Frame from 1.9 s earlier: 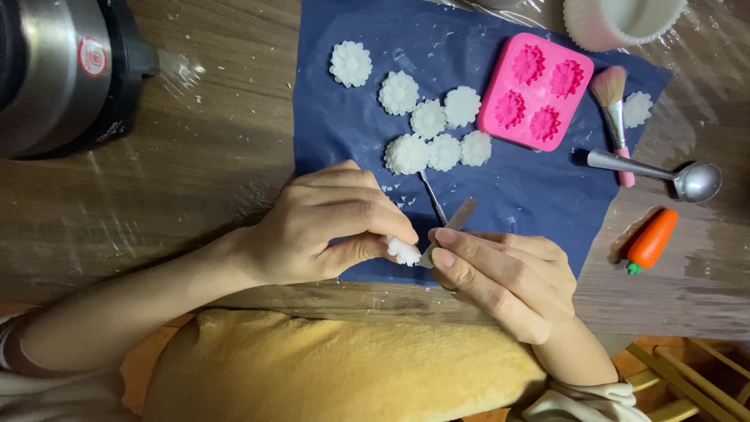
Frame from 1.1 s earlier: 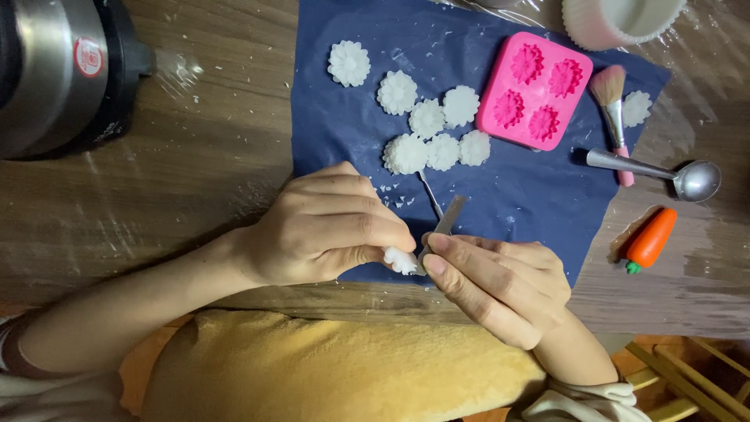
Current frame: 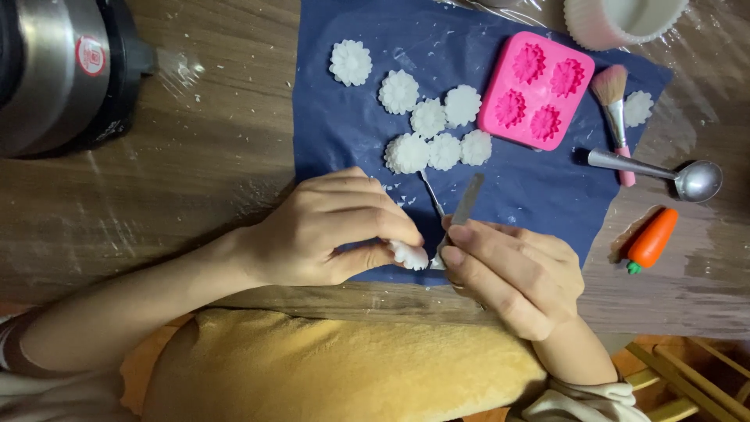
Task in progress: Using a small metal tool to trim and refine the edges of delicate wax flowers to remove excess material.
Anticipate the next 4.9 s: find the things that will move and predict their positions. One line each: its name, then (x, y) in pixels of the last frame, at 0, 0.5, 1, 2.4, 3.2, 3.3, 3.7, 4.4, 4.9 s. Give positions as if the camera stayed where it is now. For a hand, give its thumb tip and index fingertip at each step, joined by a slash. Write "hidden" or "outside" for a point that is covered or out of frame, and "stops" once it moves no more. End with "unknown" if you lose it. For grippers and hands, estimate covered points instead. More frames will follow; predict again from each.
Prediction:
white wax flower: (408, 254) (401, 235) (405, 248) (402, 255) (408, 262) stops
flat metal craft blade: (459, 218) (450, 212) (456, 230) (443, 227) (436, 229) (448, 219) (434, 226) stops
left hand: (410, 254)/(414, 246) (406, 233)/(413, 223) (407, 245)/(414, 236) (404, 254)/(409, 249) (407, 268)/(408, 260) (402, 257)/(404, 254) (402, 258)/(398, 264) (406, 258)/(399, 266) (409, 256)/(402, 262)
right hand: (454, 257)/(455, 247) (465, 272)/(450, 228) (450, 259)/(450, 244) (443, 262)/(433, 250) (450, 285)/(437, 253) (454, 265)/(457, 259) (446, 247)/(430, 246) (435, 248)/(427, 248) (440, 245)/(422, 252)

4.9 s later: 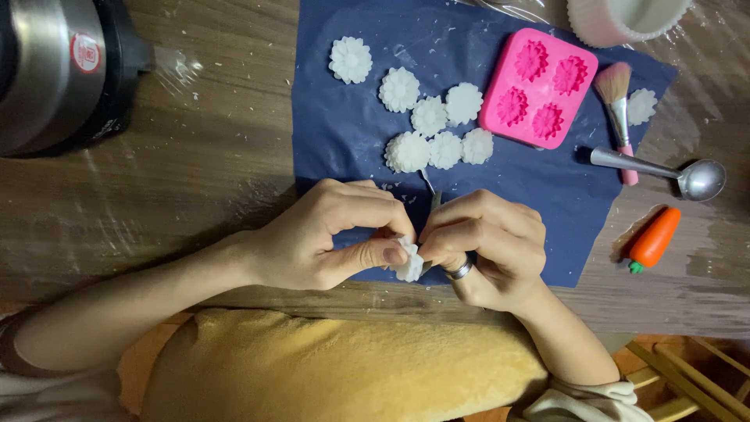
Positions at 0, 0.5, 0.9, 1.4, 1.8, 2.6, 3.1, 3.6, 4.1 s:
white wax flower: (410, 259) (409, 251) (406, 248) (406, 243) (406, 249) (406, 252) (406, 257) stops
flat metal craft blade: (431, 227) (428, 252) (438, 247) (456, 220) (455, 227) (453, 228) (445, 229) (439, 222) (435, 221)
left hand: (410, 256)/(403, 262) (409, 248)/(405, 254) (404, 251)/(401, 252) (410, 246)/(407, 243) (409, 250)/(411, 240) (409, 254)/(415, 243) (409, 256)/(412, 249) stops
right hand: (441, 245)/(423, 252) (443, 245)/(420, 249) (445, 244)/(443, 235) (449, 266)/(444, 239) (443, 256)/(446, 241) (445, 249)/(441, 243) (446, 259)/(436, 250) (444, 251)/(430, 247) (449, 257)/(430, 246)

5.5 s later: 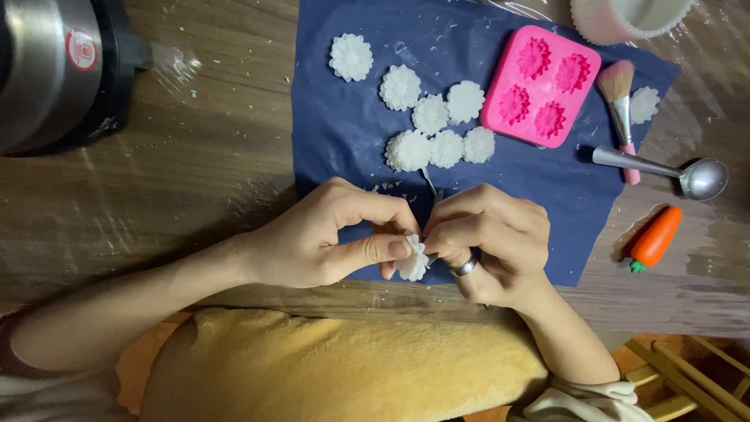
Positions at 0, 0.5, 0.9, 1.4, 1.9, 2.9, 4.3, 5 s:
white wax flower: (412, 258) (416, 252) (422, 253) (406, 199) (386, 180) (368, 128) (358, 90) (358, 90)
white wax flower: (410, 150) (410, 150) (410, 150) (410, 150) (410, 150) (410, 150) (422, 194) (423, 191)
flat metal craft blade: (431, 256) (429, 253) (430, 251) (434, 231) hidden hidden hidden (480, 191)
left hand: (415, 252)/(409, 269) (417, 248)/(406, 262) (416, 248)/(414, 255) (401, 214)/(417, 177) (398, 201)/(401, 149) (369, 146)/(366, 102) (421, 209)/(400, 191) (402, 217)/(426, 162)
right hand: (444, 243)/(429, 244) (455, 239)/(426, 245) (441, 244)/(428, 243) (449, 226)/(443, 220) (432, 192)/(426, 192) (468, 169)/(462, 168) (476, 189)/(471, 183) (494, 203)/(472, 198)

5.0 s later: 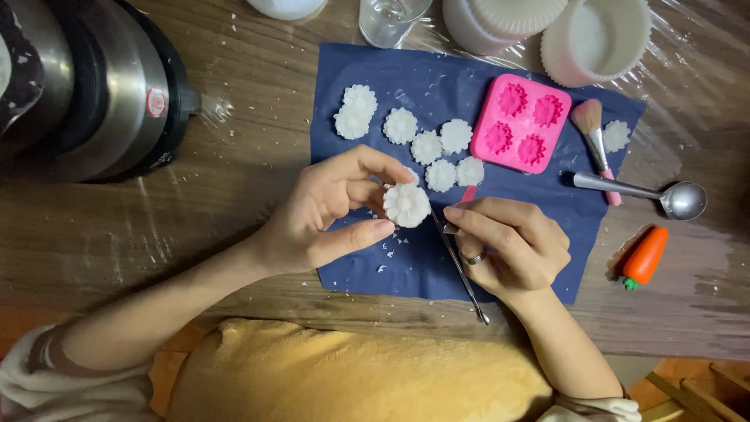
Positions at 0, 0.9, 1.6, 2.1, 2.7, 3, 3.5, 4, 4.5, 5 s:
white wax flower: (405, 205) (395, 217) (400, 230) (400, 235) (400, 238) (400, 238) (399, 241) (401, 252) (402, 258) (396, 231)
flat metal craft blade: (461, 207) (451, 215) (459, 220) (458, 224) (460, 227) (459, 230) (453, 231) (440, 229) (434, 229) (443, 230)
left hand: (391, 229)/(410, 183) (396, 222)/(400, 212) (406, 236)/(410, 228) (406, 241)/(414, 231) (407, 243)/(413, 236) (407, 243)/(413, 236) (406, 243)/(412, 240) (410, 255)/(415, 255) (411, 259)/(413, 260) (400, 232)/(393, 246)
right hand: (473, 217)/(455, 214) (460, 215)/(447, 220) (462, 222)/(441, 228) (460, 226)/(440, 234) (460, 230)/(438, 233) (460, 233)/(439, 236) (460, 243)/(435, 236) (452, 252)/(429, 241) (448, 254)/(424, 246) (446, 228)/(441, 227)

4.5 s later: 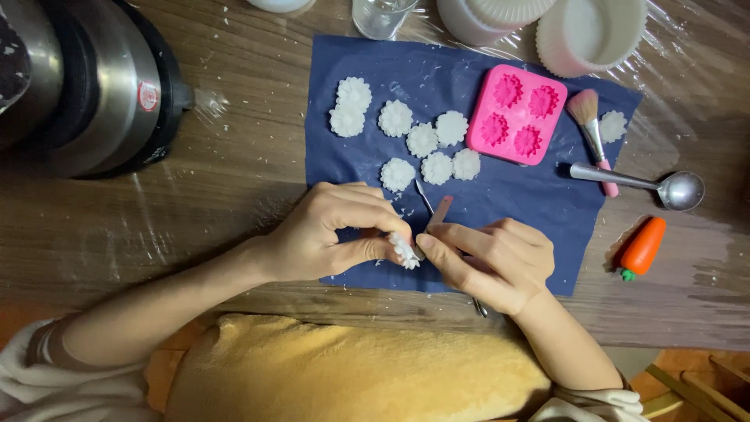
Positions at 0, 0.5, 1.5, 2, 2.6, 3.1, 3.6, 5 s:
white wax flower: (403, 251) (397, 223) (403, 237) (402, 238) (403, 241) stops
flat metal craft blade: (435, 223) (444, 223) (427, 236) (424, 242) (431, 232) (430, 232) (424, 238) (443, 239)
left hand: (411, 252)/(414, 253) (400, 224)/(394, 239) (407, 235)/(393, 259) (407, 238)/(396, 261) (408, 240)/(394, 262) (407, 242)/(394, 263) (408, 242)/(395, 266) (406, 248)/(416, 239)
right hand: (449, 248)/(425, 239) (447, 221)/(442, 220) (430, 225)/(422, 228) (427, 228)/(416, 240) (438, 226)/(425, 237) (434, 224)/(422, 243) (431, 228)/(416, 248) (446, 252)/(436, 242)

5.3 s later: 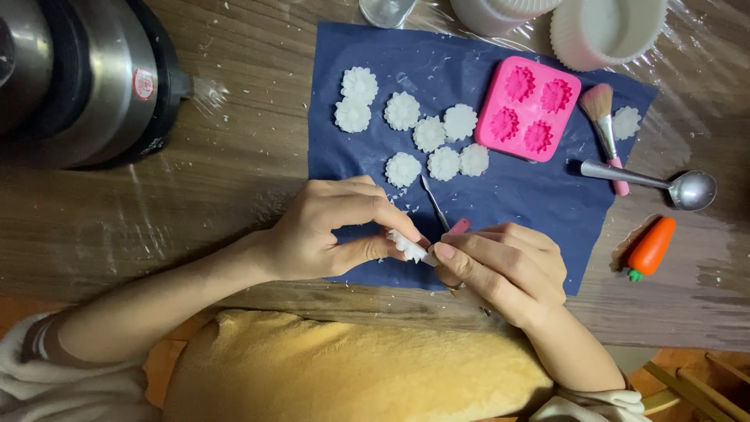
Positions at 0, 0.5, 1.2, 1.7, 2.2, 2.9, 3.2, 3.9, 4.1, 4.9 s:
flat metal craft blade: (448, 239) (450, 236) (442, 232) (436, 228) (461, 208) (435, 244) (433, 246) (434, 236) stops
left hand: (415, 249)/(423, 242) (414, 251)/(424, 242) (414, 254)/(420, 253) (412, 258)/(417, 259) (414, 240)/(411, 239) (414, 241)/(406, 257) (414, 245)/(406, 260) (413, 246)/(405, 261) (414, 246)/(406, 262) (414, 247)/(410, 265)
right hand: (452, 252)/(438, 242) (453, 256)/(438, 242) (445, 264)/(429, 248) (447, 259)/(425, 252) (463, 232)/(458, 227) (438, 230)/(433, 235) (434, 231)/(430, 239) (438, 234)/(427, 242) (435, 232)/(427, 243) (428, 235)/(421, 248)

